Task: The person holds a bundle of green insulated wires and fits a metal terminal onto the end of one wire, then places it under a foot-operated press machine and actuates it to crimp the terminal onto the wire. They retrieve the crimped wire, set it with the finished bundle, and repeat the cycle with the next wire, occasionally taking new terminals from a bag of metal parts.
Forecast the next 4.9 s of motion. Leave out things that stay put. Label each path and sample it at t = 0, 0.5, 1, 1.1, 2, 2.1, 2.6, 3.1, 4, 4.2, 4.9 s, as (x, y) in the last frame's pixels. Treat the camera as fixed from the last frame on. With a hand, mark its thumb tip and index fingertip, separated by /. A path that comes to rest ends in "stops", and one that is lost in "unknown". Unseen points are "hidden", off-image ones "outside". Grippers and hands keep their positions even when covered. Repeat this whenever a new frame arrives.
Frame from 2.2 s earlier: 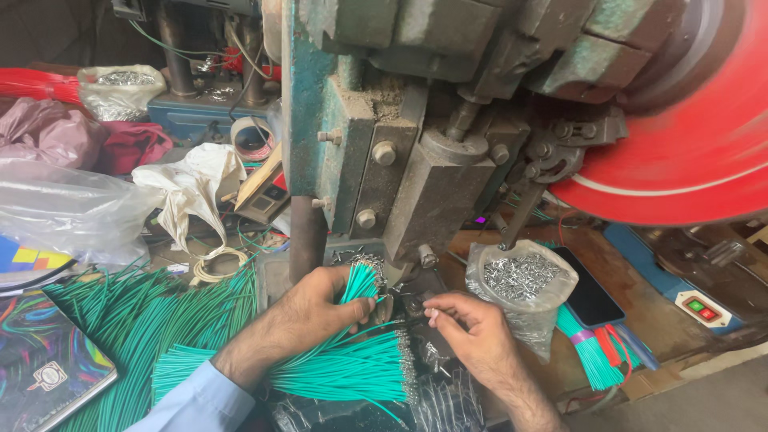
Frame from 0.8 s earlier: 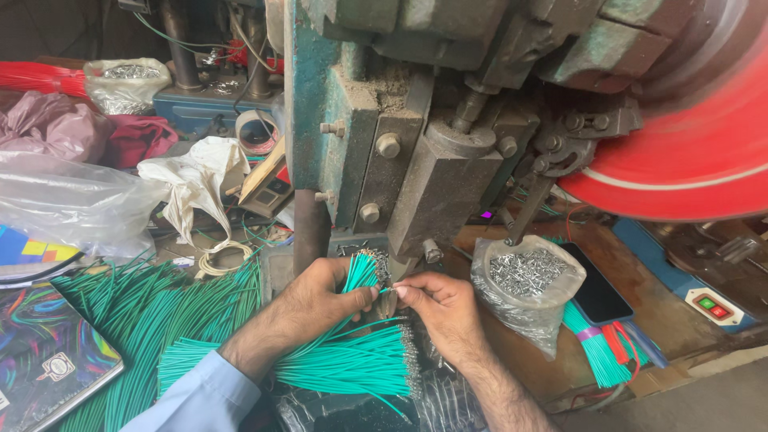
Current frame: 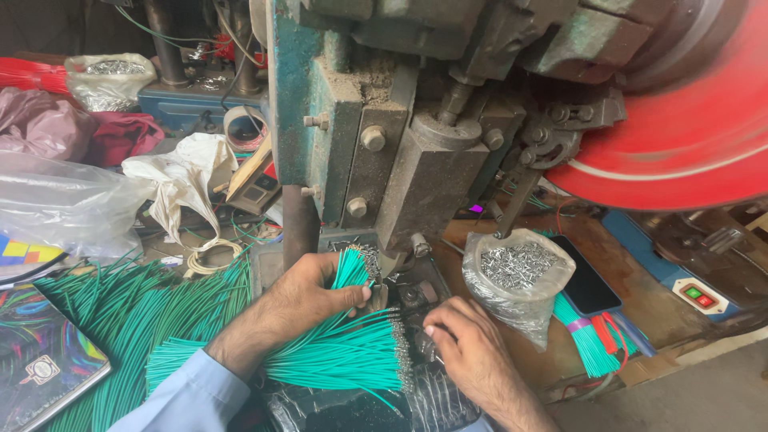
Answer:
small metal terminal: hidden (437, 299) (384, 285) (384, 285) hidden hidden hidden hidden hidden hidden hidden
small metal terminal: hidden hidden hidden hidden (425, 298) (423, 291) (384, 284) (381, 285) hidden hidden hidden
right hand: (431, 327)/(431, 322) (440, 299)/(434, 297) (396, 288)/(390, 283) (397, 289)/(391, 284) (434, 305)/(432, 302) (429, 294)/(430, 290) (397, 283)/(391, 281) (397, 290)/(390, 284) (402, 288)/(396, 279) (394, 288)/(389, 281) (443, 338)/(437, 329)

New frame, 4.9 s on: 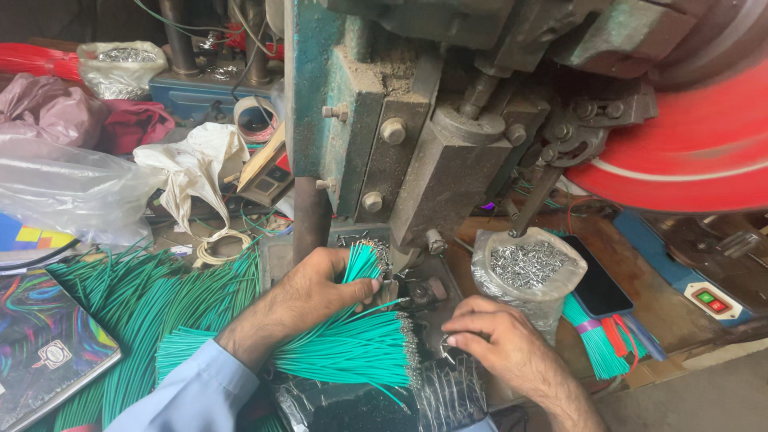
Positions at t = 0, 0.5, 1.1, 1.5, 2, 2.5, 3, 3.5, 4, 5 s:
small metal terminal: (446, 340) (421, 290) (394, 280) (403, 296) hidden hidden hidden hidden hidden hidden
small metal terminal: hidden hidden hidden hidden (434, 338) (421, 287) (393, 279) (405, 299) hidden hidden
small metal terminal: hidden hidden hidden hidden hidden hidden hidden hidden (426, 303) (393, 279)
left hand: (375, 289)/(368, 296) (375, 288)/(369, 296) (373, 285)/(370, 291) (382, 303)/(376, 292) (381, 296)/(377, 297) (376, 287)/(373, 292) (375, 286)/(375, 290) (381, 304)/(375, 296) (379, 289)/(375, 290) (376, 289)/(372, 286)
right hand: (452, 335)/(446, 326) (430, 291)/(425, 284) (404, 284)/(397, 278) (429, 310)/(420, 302) (436, 333)/(437, 327) (434, 287)/(426, 283) (403, 283)/(396, 278) (423, 308)/(414, 300) (431, 311)/(427, 303) (410, 292)/(400, 283)

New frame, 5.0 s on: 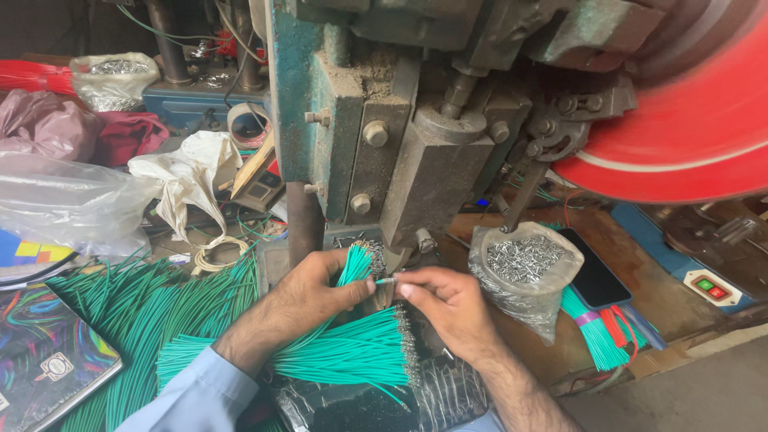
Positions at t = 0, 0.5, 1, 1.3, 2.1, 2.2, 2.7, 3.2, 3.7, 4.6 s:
bundle of green insulated wires: (355, 266) (357, 268) (356, 266) (356, 268) (357, 270) (357, 273) (365, 292) (359, 277) (354, 269) (355, 265)
small metal terminal: hidden (443, 334) (396, 279) (390, 280) hidden hidden hidden hidden hidden hidden
pinch of metal terminals: hidden hidden hidden hidden hidden hidden (540, 249) (444, 338) (440, 344) (440, 344)
small metal terminal: hidden hidden hidden hidden hidden hidden hidden hidden (432, 329) (393, 277)
left hand: (372, 290)/(369, 287) (375, 290)/(374, 293) (372, 285)/(370, 289) (373, 285)/(370, 288) (374, 290)/(371, 293) (372, 293)/(370, 296) (376, 313)/(373, 311) (365, 301)/(372, 293) (375, 292)/(369, 293) (369, 286)/(368, 290)
right hand: (408, 291)/(397, 283) (449, 334)/(445, 331) (406, 282)/(401, 275) (400, 282)/(394, 278) (524, 267)/(529, 255) (522, 270)/(522, 260) (539, 250)/(537, 244) (454, 331)/(448, 330) (434, 325)/(432, 321) (403, 279)/(398, 274)

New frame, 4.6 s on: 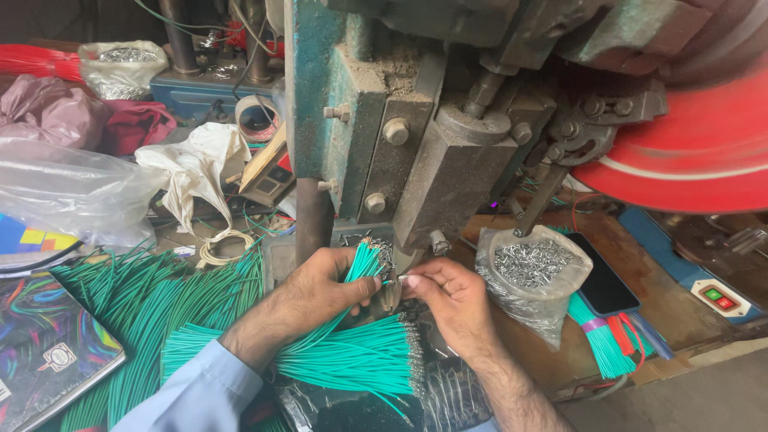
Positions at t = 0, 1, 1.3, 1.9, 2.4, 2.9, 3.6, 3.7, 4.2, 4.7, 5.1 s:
small metal terminal: hidden (453, 337) (436, 286) (397, 279) (394, 280) hidden hidden hidden hidden hidden hidden
small metal terminal: hidden hidden hidden hidden hidden hidden (436, 325) (439, 323) (405, 280) (395, 281) (406, 297)
right hand: (412, 281)/(406, 275) (457, 337)/(452, 329) (441, 289)/(435, 284) (407, 283)/(400, 276) (404, 282)/(398, 278) (450, 313)/(438, 306) (447, 330)/(445, 326) (450, 323)/(449, 320) (418, 286)/(412, 276) (406, 283)/(401, 277) (429, 301)/(417, 291)

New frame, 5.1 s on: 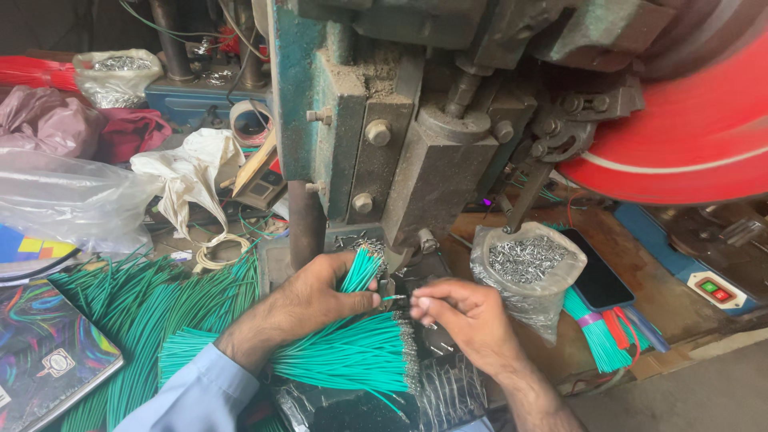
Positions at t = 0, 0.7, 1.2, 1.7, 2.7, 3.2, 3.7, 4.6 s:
small metal terminal: hidden (437, 302) (396, 277) (389, 281) hidden hidden hidden hidden
small metal terminal: hidden hidden hidden hidden (426, 301) (388, 281) (387, 281) hidden
right hand: (424, 300)/(412, 291) (441, 304)/(442, 303) (409, 280)/(402, 274) (401, 283)/(394, 277) (434, 302)/(418, 297) (401, 281)/(395, 277) (397, 283)/(391, 279) (435, 298)/(426, 295)

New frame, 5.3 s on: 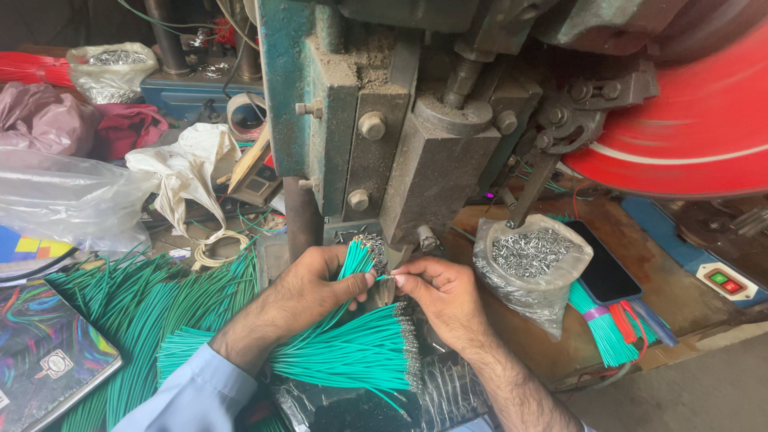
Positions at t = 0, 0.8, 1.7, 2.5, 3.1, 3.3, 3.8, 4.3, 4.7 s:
small metal terminal: hidden (439, 343) (395, 274) hidden hidden hidden hidden hidden hidden
pinch of metal terminals: hidden hidden hidden hidden (537, 245) (461, 319) (442, 339) stops
small metal terminal: hidden hidden hidden hidden hidden hidden (445, 315) (443, 309) (399, 272)
right hand: (401, 280)/(394, 273) (443, 345)/(444, 336) (405, 278)/(398, 272) (524, 261)/(526, 249) (534, 245)/(529, 237) (468, 315)/(460, 311) (449, 321)/(449, 315) (448, 311)/(445, 305) (410, 277)/(403, 268)

